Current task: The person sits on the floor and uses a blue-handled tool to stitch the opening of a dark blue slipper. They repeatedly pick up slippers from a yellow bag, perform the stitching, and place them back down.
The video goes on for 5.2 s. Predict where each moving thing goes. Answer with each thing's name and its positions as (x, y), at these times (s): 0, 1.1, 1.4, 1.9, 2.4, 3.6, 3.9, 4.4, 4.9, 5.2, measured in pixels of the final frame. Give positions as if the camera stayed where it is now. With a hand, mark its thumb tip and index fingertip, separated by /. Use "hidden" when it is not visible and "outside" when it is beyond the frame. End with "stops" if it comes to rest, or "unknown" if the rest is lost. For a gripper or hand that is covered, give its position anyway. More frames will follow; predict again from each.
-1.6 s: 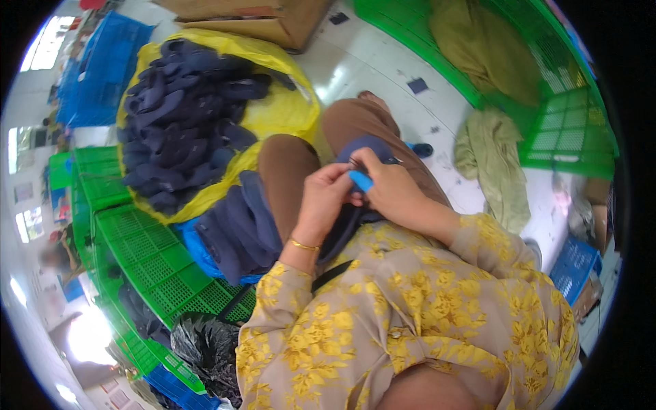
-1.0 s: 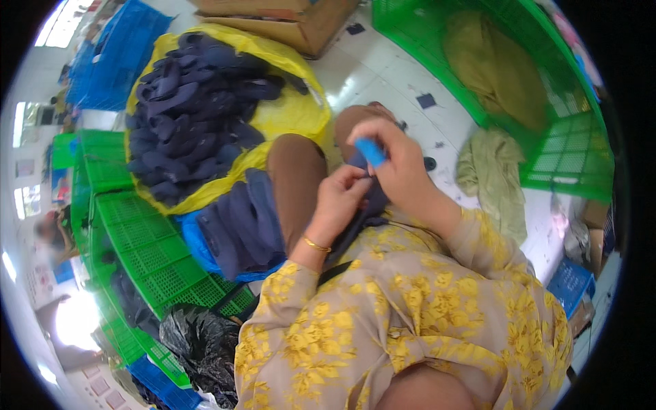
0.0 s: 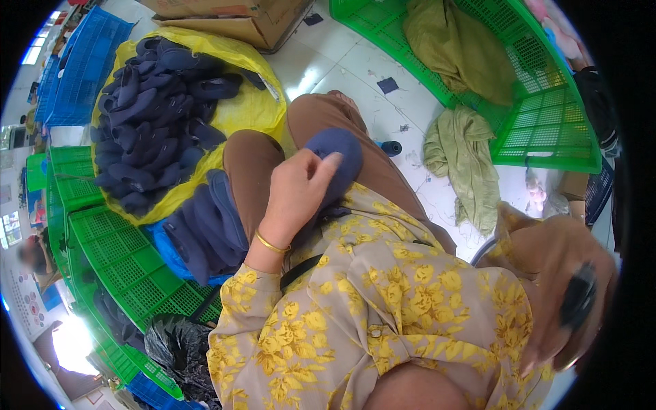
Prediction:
black thread snips: (578, 297) (415, 111) (461, 126) (544, 112) (459, 188) (402, 112) (437, 120) (465, 116) (431, 122) (367, 149)
left hand: (326, 168)/(319, 170) (296, 178)/(299, 177) (303, 173)/(298, 175) (322, 166)/(302, 169) (325, 184)/(321, 185) (329, 182)/(329, 181) (329, 182)/(328, 180) (326, 169)/(329, 165) (317, 166)/(316, 170) (316, 166)/(317, 169)

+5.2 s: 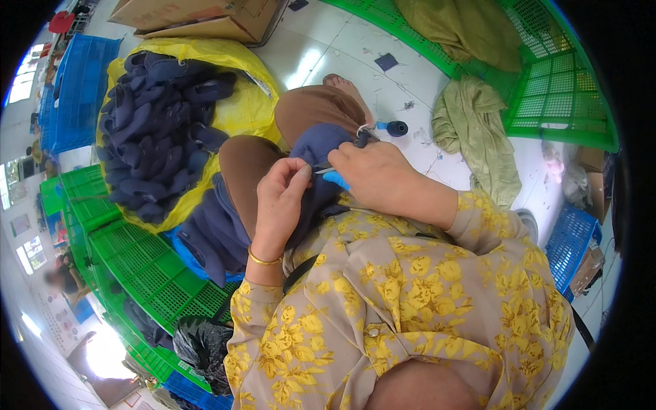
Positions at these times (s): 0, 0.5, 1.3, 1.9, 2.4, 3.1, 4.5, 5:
dark blue slipper: (316, 174) (312, 178) (173, 200) (192, 247) hidden hidden (198, 256) (198, 256)
dark blue slipper: hidden hidden hidden (146, 225) (146, 225) (186, 160) (217, 201) (246, 200)
black thread snips: (359, 143) (359, 139) (383, 124) (381, 117) (362, 106) (351, 106) (251, 134) (268, 159)
left hand: (306, 168)/(309, 169) (303, 169)/(304, 170) (191, 250)/(189, 244) (216, 246)/(203, 248) (187, 219)/(180, 220) (211, 178)/(203, 176) (276, 214)/(266, 218) (236, 182)/(232, 179)
right hand: (348, 179)/(347, 166) (346, 172)/(344, 158) (374, 130)/(366, 125) (373, 123)/(370, 121) (351, 109)/(348, 107) (347, 106)/(340, 102) (242, 154)/(244, 151) (257, 168)/(255, 155)

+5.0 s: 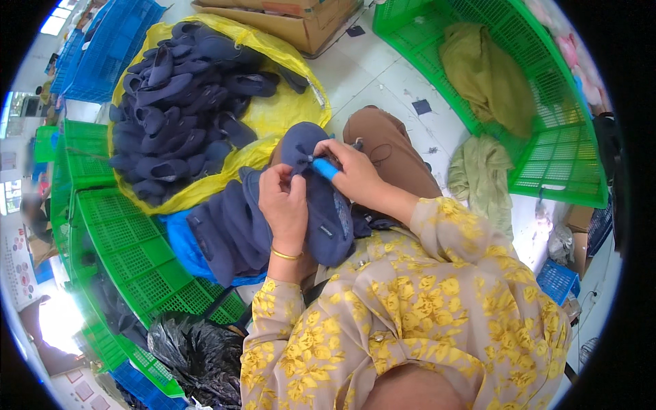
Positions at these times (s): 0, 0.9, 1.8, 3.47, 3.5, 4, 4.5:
dark blue slipper: (319, 193) (312, 194) (262, 200) hidden hidden hidden hidden
dark blue slipper: hidden hidden hidden (261, 229) (271, 227) (329, 184) (326, 185)
black thread snips: (332, 162) (337, 144) (359, 139) (415, 187) (410, 199) (428, 192) (442, 231)
small navy fabric bow: hidden hidden (341, 244) (341, 244) (341, 244) (387, 209) (386, 217)
left hand: (294, 176)/(290, 171) (294, 177)/(284, 170) (303, 260)/(309, 248) (259, 218)/(253, 235) (268, 211)/(263, 229) (346, 202)/(336, 187) (375, 224)/(377, 208)
right hand: (319, 167)/(320, 155) (315, 156)/(319, 149) (340, 147)/(342, 142) (403, 192)/(400, 183) (397, 204)/(392, 194) (403, 204)/(401, 197) (427, 228)/(427, 205)

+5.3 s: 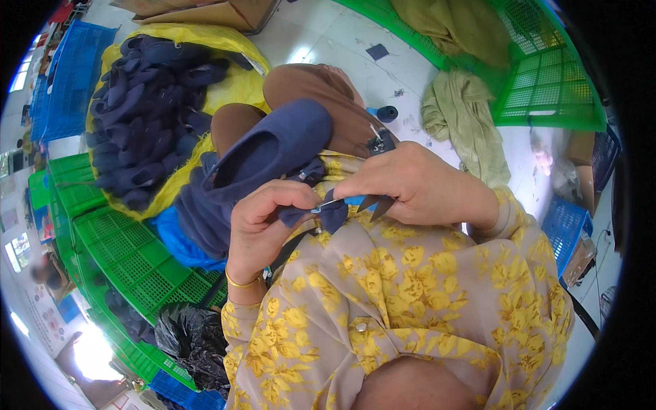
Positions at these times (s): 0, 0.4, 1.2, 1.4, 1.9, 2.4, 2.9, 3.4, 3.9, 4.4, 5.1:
dark blue slipper: (269, 150) (269, 150) (269, 150) (269, 150) (269, 150) (269, 150) (269, 150) (269, 150) (269, 150) (269, 150) (287, 160)
black thread snips: (377, 204) (374, 219) (371, 224) (370, 225) (369, 210) (357, 212) (346, 198) (340, 204) (473, 52) (414, 142) (343, 130)
small navy fabric bow: (316, 212) (321, 219) (329, 227) (330, 227) (330, 216) (332, 211) (323, 196) (320, 197) (321, 184) (335, 172) (312, 145)
left hand: (308, 215)/(309, 204) (310, 220)/(316, 212) (324, 231)/(327, 218) (325, 230)/(329, 218) (325, 220)/(327, 207) (327, 211)/(327, 201) (319, 196)/(321, 187) (322, 197)/(324, 190) (310, 185)/(317, 182) (322, 177)/(326, 180) (292, 158)/(300, 155)
right hand: (377, 199)/(343, 193) (380, 208)/(346, 206) (368, 217)/(345, 221) (366, 220)/(347, 222) (371, 208)/(342, 208) (362, 205)/(339, 200) (345, 194)/(330, 187) (340, 199)/(326, 193) (463, 50)/(447, 39) (405, 143)/(395, 117) (323, 143)/(322, 143)

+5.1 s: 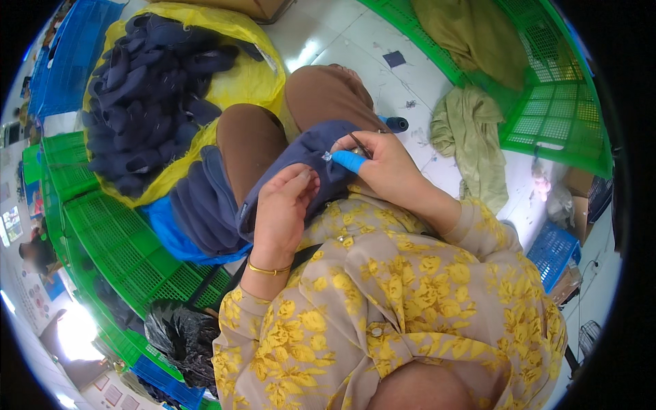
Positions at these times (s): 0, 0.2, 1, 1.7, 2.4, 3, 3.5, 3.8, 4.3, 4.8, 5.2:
dark blue slipper: (297, 169) (302, 170) (303, 167) (306, 163) (304, 164) (305, 164) (304, 164) (300, 165) (301, 173) (312, 175) (310, 174)
black thread snips: (362, 147) (364, 149) (351, 165) (351, 182) (342, 181) (344, 184) (347, 180) hidden hidden hidden (365, 201)
small navy fabric bow: (327, 158) (330, 160) (329, 168) (319, 174) (316, 176) (317, 177) (320, 178) (320, 179) (319, 183) (336, 188) (333, 188)
left hand: (305, 170)/(313, 167) (308, 170)/(315, 167) (321, 165)/(318, 173) (314, 173)/(313, 170) (313, 177)/(316, 167) (315, 179)/(319, 169) (317, 181)/(324, 167) (325, 181)/(330, 176) (318, 183)/(315, 190) (339, 189)/(341, 187) (333, 189)/(340, 182)
right hand: (340, 158)/(338, 157) (342, 159)/(341, 157) (343, 171)/(342, 159) (351, 188)/(341, 177) (349, 185)/(334, 171) (352, 187)/(334, 172) (343, 186)/(339, 163) (337, 175)/(329, 159) (502, 45)/(490, 36) (403, 160)/(397, 151) (373, 198)/(352, 185)

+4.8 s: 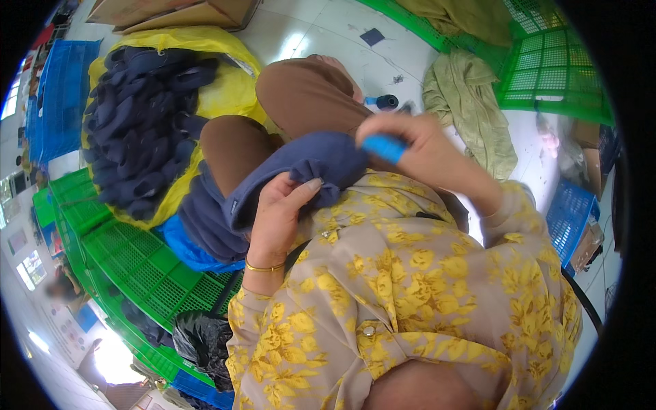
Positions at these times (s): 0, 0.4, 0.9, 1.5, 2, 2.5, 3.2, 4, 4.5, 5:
dark blue slipper: (295, 172) (295, 170) (294, 170) (290, 172) (287, 171) (287, 173) (284, 172) (270, 182) (261, 167) (242, 186)
black thread snips: hidden (352, 189) (342, 194) (340, 192) (344, 171) (350, 155) (343, 157) (306, 200) (266, 113) outside
small navy fabric bow: (317, 181) (316, 181) (320, 181) (328, 179) (330, 175) (334, 170) (324, 178) (312, 176) (303, 174) (278, 210)
left hand: (319, 182)/(323, 179) (315, 183)/(322, 174) (319, 181)/(320, 177) (326, 181)/(316, 184) (321, 183)/(318, 181) (319, 173)/(320, 175) (317, 172)/(319, 171) (312, 182)/(318, 170) (301, 183)/(287, 185) (273, 220)/(261, 212)
right hand: (378, 140)/(370, 132) (360, 185)/(335, 175) (358, 188)/(336, 177) (356, 188)/(351, 182) (354, 172)/(343, 169) (353, 154)/(334, 158) (328, 168)/(322, 139) (323, 184)/(296, 185) (244, 158)/(236, 152) (315, 53)/(308, 56)

